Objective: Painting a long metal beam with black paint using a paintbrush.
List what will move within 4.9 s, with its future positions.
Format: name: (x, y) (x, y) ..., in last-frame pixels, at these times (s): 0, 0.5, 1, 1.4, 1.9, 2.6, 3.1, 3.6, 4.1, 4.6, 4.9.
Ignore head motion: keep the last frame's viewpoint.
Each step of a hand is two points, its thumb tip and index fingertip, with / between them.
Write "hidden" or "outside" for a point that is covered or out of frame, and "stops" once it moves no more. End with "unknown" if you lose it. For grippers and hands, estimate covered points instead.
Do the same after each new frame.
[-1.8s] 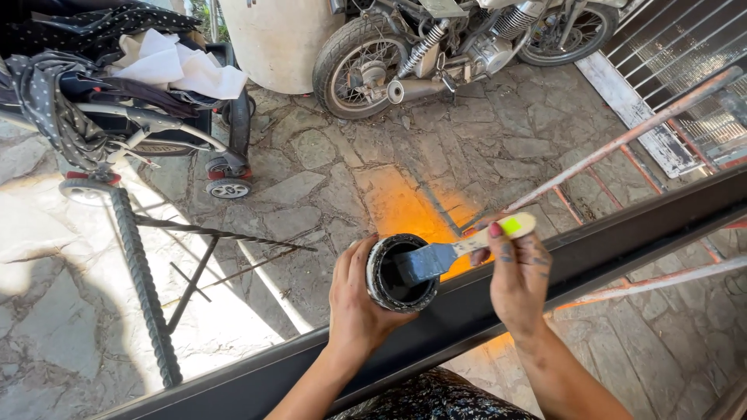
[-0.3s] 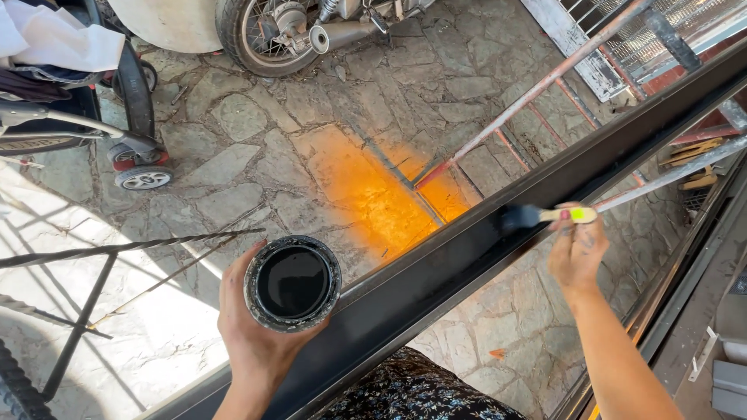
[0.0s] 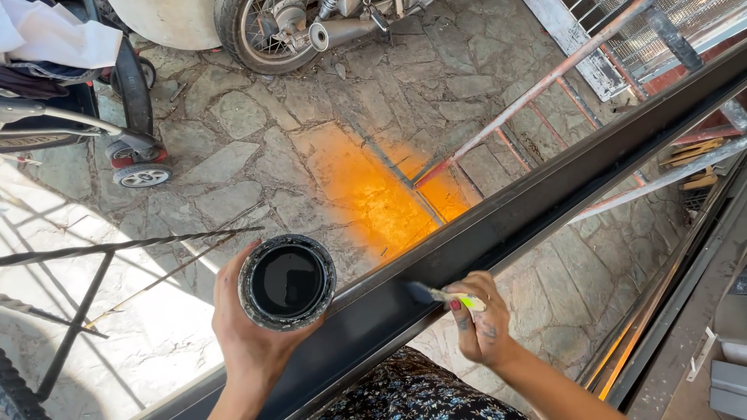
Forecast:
small can of black paint: (287, 282) (299, 288) (295, 290) (291, 293) (292, 291) (281, 281) (273, 284) (281, 291) (282, 287) (297, 291) (311, 296)
wooden-handled paintbrush with neon sticker: (444, 297) (451, 271) (464, 258) (466, 272) (450, 281) (433, 287) (441, 289) (532, 221) (485, 265) (578, 214) (487, 290)
left hand: (321, 306)/(252, 246) (329, 316)/(264, 251) (328, 314)/(258, 253) (327, 314)/(254, 255) (327, 307)/(251, 252) (318, 292)/(241, 247) (312, 298)/(231, 251) (318, 309)/(241, 258) (317, 308)/(244, 252) (331, 311)/(255, 258) (343, 319)/(271, 259)
right hand: (461, 289)/(453, 284) (462, 269)/(456, 265) (490, 245)/(482, 240) (491, 261)/(481, 255) (472, 268)/(461, 264) (448, 281)/(435, 279) (459, 282)/(450, 272) (547, 208)/(543, 208) (501, 259)/(493, 255) (603, 211)/(605, 203) (527, 288)/(527, 276)

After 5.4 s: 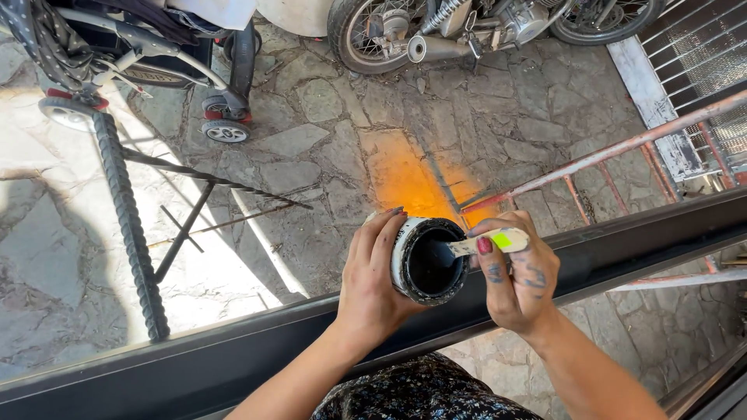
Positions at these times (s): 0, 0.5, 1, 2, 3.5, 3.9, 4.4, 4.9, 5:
small can of black paint: (427, 261) (428, 259) (426, 262) (402, 239) (397, 247) (393, 234) (389, 227) (472, 197) (472, 204)
wooden-handled paintbrush with neon sticker: (469, 247) (484, 266) (527, 241) (585, 285) (599, 268) (603, 255) (694, 242) (583, 255) (604, 245)
left hand: (443, 295)/(403, 215) (446, 291)/(403, 217) (446, 291)/(402, 218) (410, 239)/(376, 200) (422, 273)/(375, 202) (423, 256)/(372, 192) (420, 252)/(365, 198) (501, 226)/(449, 167) (499, 230)/(451, 171)
right hand: (486, 240)/(472, 240) (513, 264)/(498, 254) (573, 232)/(565, 225) (611, 281)/(600, 277) (629, 262)/(618, 259) (619, 260)/(609, 254) (714, 237)/(701, 240) (616, 249)/(599, 245) (629, 241)/(617, 240)

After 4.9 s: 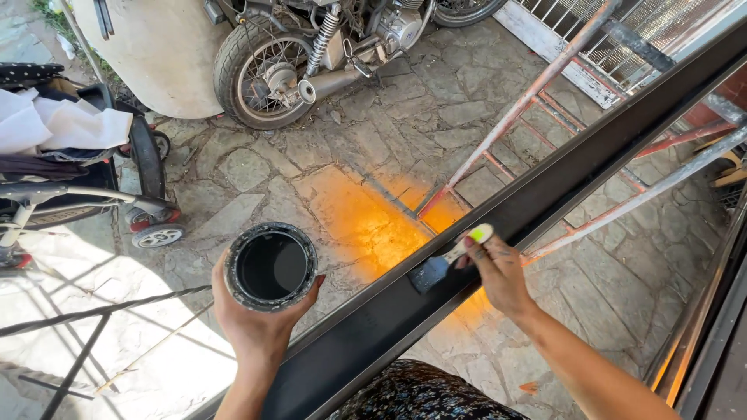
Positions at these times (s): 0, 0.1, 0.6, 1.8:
small can of black paint: (271, 267) (277, 272) (277, 273) (284, 278)
wooden-handled paintbrush with neon sticker: (451, 257) (474, 236) (428, 284) (390, 305)
left hand: (316, 282)/(234, 248) (318, 285)/(241, 250) (316, 288)/(242, 254) (317, 298)/(246, 256)
right hand: (474, 242)/(463, 240) (491, 225)/(485, 225) (443, 289)/(432, 276) (411, 296)/(404, 289)

